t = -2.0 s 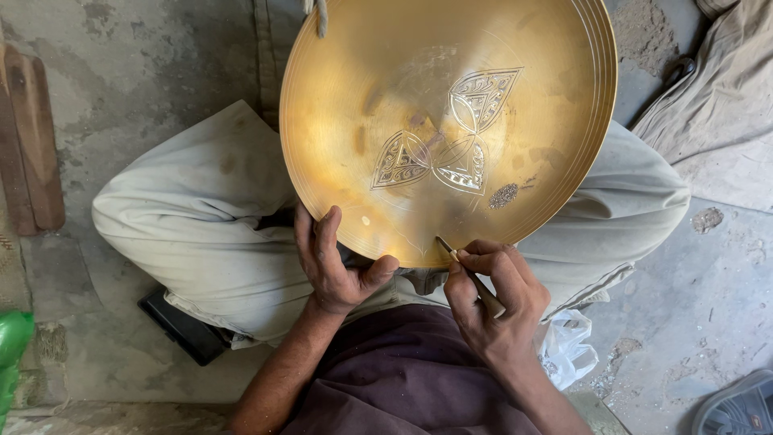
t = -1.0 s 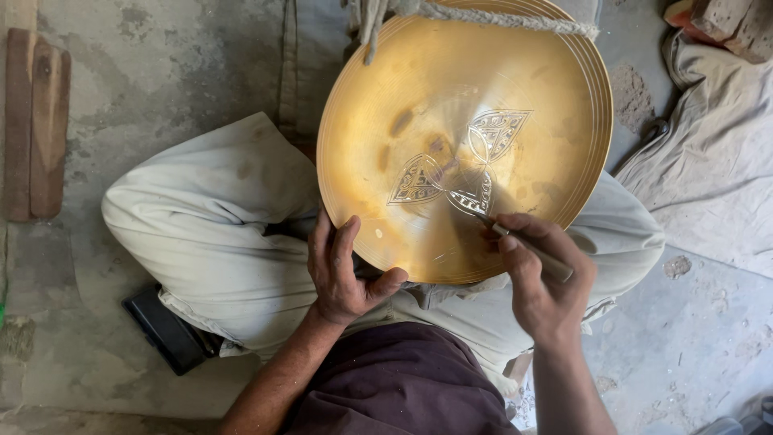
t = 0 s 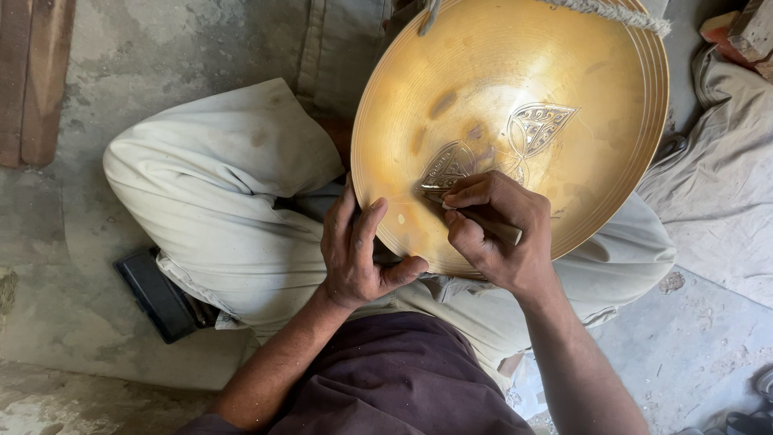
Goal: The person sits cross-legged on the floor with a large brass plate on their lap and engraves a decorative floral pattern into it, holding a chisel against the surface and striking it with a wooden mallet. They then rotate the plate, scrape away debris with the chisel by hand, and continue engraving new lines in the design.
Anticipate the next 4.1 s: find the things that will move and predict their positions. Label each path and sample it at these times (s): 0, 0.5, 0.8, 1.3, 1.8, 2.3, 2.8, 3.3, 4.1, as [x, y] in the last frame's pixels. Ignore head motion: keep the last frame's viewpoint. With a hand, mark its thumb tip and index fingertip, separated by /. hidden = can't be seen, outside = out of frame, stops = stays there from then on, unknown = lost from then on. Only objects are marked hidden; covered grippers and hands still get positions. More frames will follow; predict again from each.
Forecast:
round engraved brass plate: [508, 124] [513, 125] [512, 125] [511, 125] [512, 123] [510, 126] [506, 126] [493, 130] [477, 133]
metal engraving chisel: [479, 219] [482, 224] [482, 230] [481, 236] [484, 242] [488, 246] [494, 254] [571, 250] [526, 254]
left hand: [426, 268]/[380, 197] [427, 270]/[382, 198] [427, 270]/[382, 200] [426, 271]/[382, 200] [427, 271]/[381, 201] [425, 272]/[380, 202] [423, 270]/[378, 202] [414, 268]/[366, 202] [404, 263]/[359, 201]
right hand: [457, 216]/[455, 204] [463, 224]/[463, 213] [463, 228]/[464, 220] [462, 236]/[460, 226] [465, 242]/[465, 236] [472, 251]/[472, 244] [479, 263]/[480, 257] [547, 235]/[555, 231] [507, 243]/[507, 229]

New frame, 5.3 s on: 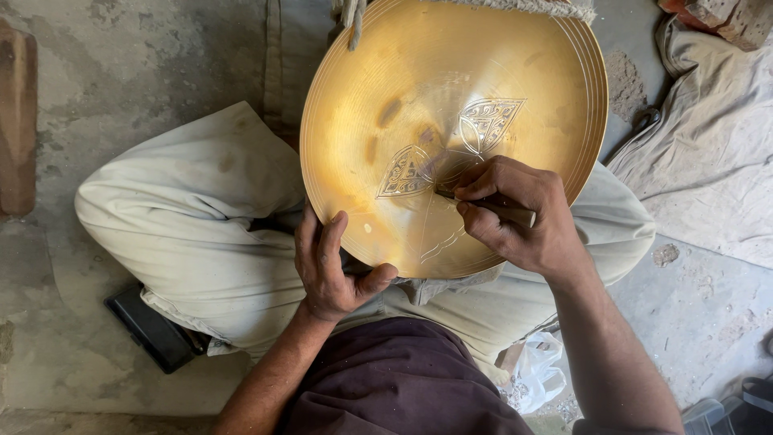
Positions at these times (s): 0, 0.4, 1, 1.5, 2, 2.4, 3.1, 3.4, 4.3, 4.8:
metal engraving chisel: [488, 207] [490, 211] [496, 219] [503, 211] [492, 210] [493, 215] [494, 224] [498, 227] [503, 233] [472, 232]
right hand: [471, 207]/[469, 199] [470, 217]/[471, 207] [477, 226]/[481, 215] [481, 214]/[485, 207] [475, 209]/[479, 200] [473, 215]/[476, 207] [473, 227]/[477, 220] [479, 236]/[480, 226] [479, 227]/[474, 217] [454, 218]/[459, 209]

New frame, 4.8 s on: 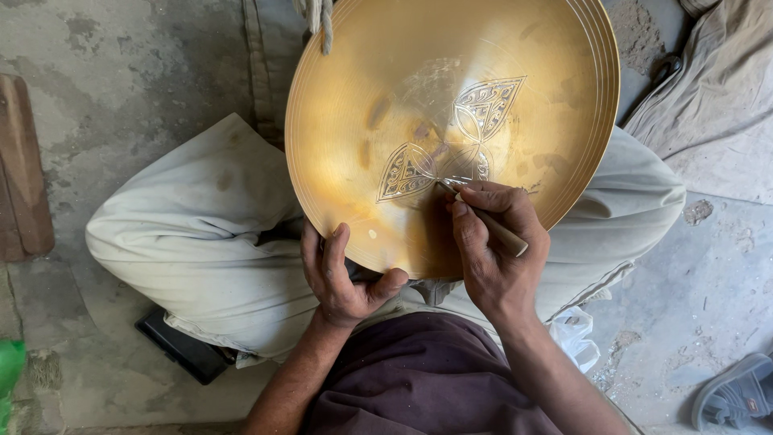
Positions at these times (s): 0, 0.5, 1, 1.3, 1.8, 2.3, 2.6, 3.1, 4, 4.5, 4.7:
metal engraving chisel: [484, 220] [476, 235] [462, 253] [450, 262] [558, 207] [495, 206] [494, 208] [498, 212] [515, 219] [478, 252] [474, 249]
right hand: [464, 208]/[468, 198] [460, 221]/[465, 215] [447, 240]/[450, 229] [427, 249]/[436, 238] [535, 196]/[540, 195] [475, 214]/[473, 201] [473, 217]/[473, 203] [482, 217]/[479, 209] [496, 234]/[501, 227] [465, 244]/[468, 232] [459, 234]/[466, 225]

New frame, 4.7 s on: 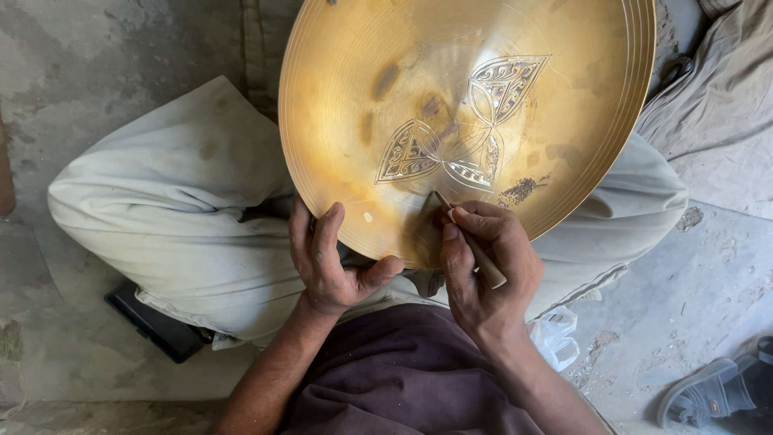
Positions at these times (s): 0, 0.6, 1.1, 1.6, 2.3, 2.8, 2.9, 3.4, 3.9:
metal engraving chisel: [470, 240] [464, 247] [450, 259] [476, 274] [480, 261] [475, 262] [475, 265] [471, 272] [478, 264]
right hand: [455, 224]/[464, 215] [450, 230]/[458, 222] [434, 242]/[440, 234] [450, 249]/[453, 240] [468, 242]/[477, 241] [463, 245]/[470, 242] [461, 246]/[468, 243] [453, 260]/[460, 253] [458, 253]/[464, 243]

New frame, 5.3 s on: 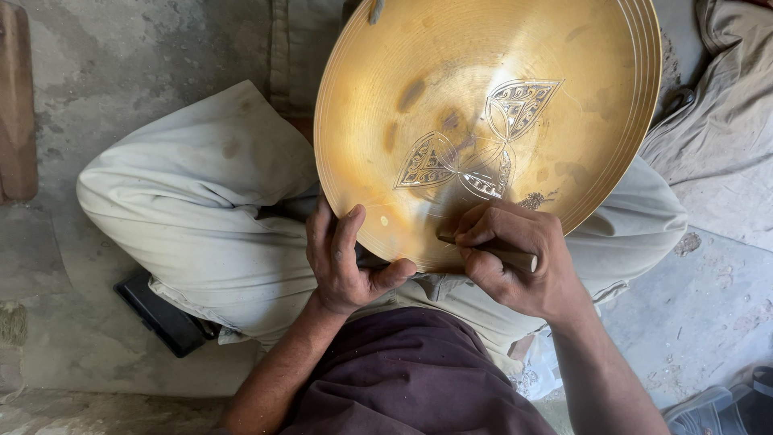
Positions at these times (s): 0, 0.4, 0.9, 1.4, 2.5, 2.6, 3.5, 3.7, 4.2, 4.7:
round engraved brass plate: [487, 111] [483, 110] [472, 113] [473, 115] [485, 111] [490, 108] [479, 113] [480, 112] [471, 112] [460, 116]
metal engraving chisel: [489, 249] [500, 249] [485, 266] [481, 271] [493, 236] [491, 234] [556, 229] [562, 226] [527, 223] [524, 223]
right hand: [478, 253]/[475, 247] [480, 250]/[478, 245] [470, 248]/[482, 245] [467, 252]/[474, 247] [482, 237]/[475, 223] [477, 236]/[473, 223] [517, 228]/[512, 221] [532, 227]/[533, 215] [509, 225]/[511, 208] [511, 226]/[508, 214]

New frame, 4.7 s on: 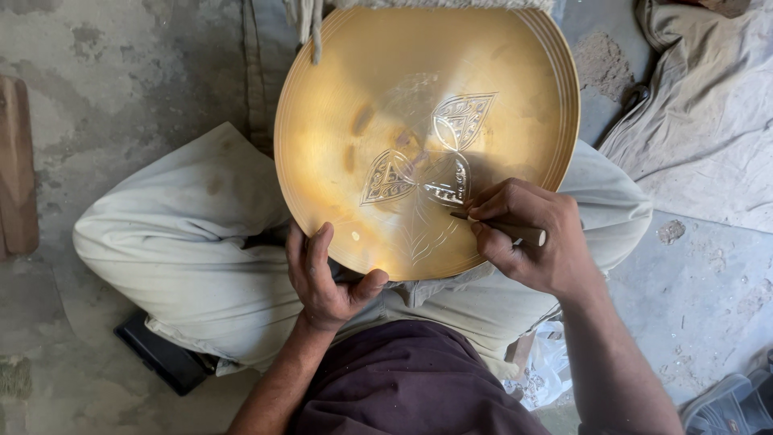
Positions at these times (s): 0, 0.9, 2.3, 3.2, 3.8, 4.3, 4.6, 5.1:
round engraved brass plate: [426, 133] [429, 126] [416, 134] [404, 137] [387, 137] [391, 133] [397, 132] [422, 133]
metal engraving chisel: [500, 226] [645, 232] [604, 253] [589, 93] [505, 242] [558, 210] [490, 242] [477, 187]
left hand: [390, 276]/[329, 222] [389, 263]/[328, 207] [363, 235]/[280, 177] [310, 228]/[300, 236] [249, 109]/[260, 96] [305, 234]/[300, 227] [289, 215]/[252, 169] [299, 205]/[270, 161]
right hand: [488, 229]/[484, 219] [655, 214]/[650, 221] [609, 222]/[600, 203] [545, 77]/[559, 71] [490, 211]/[493, 222] [551, 194]/[561, 169] [480, 232]/[479, 213] [451, 183]/[450, 167]

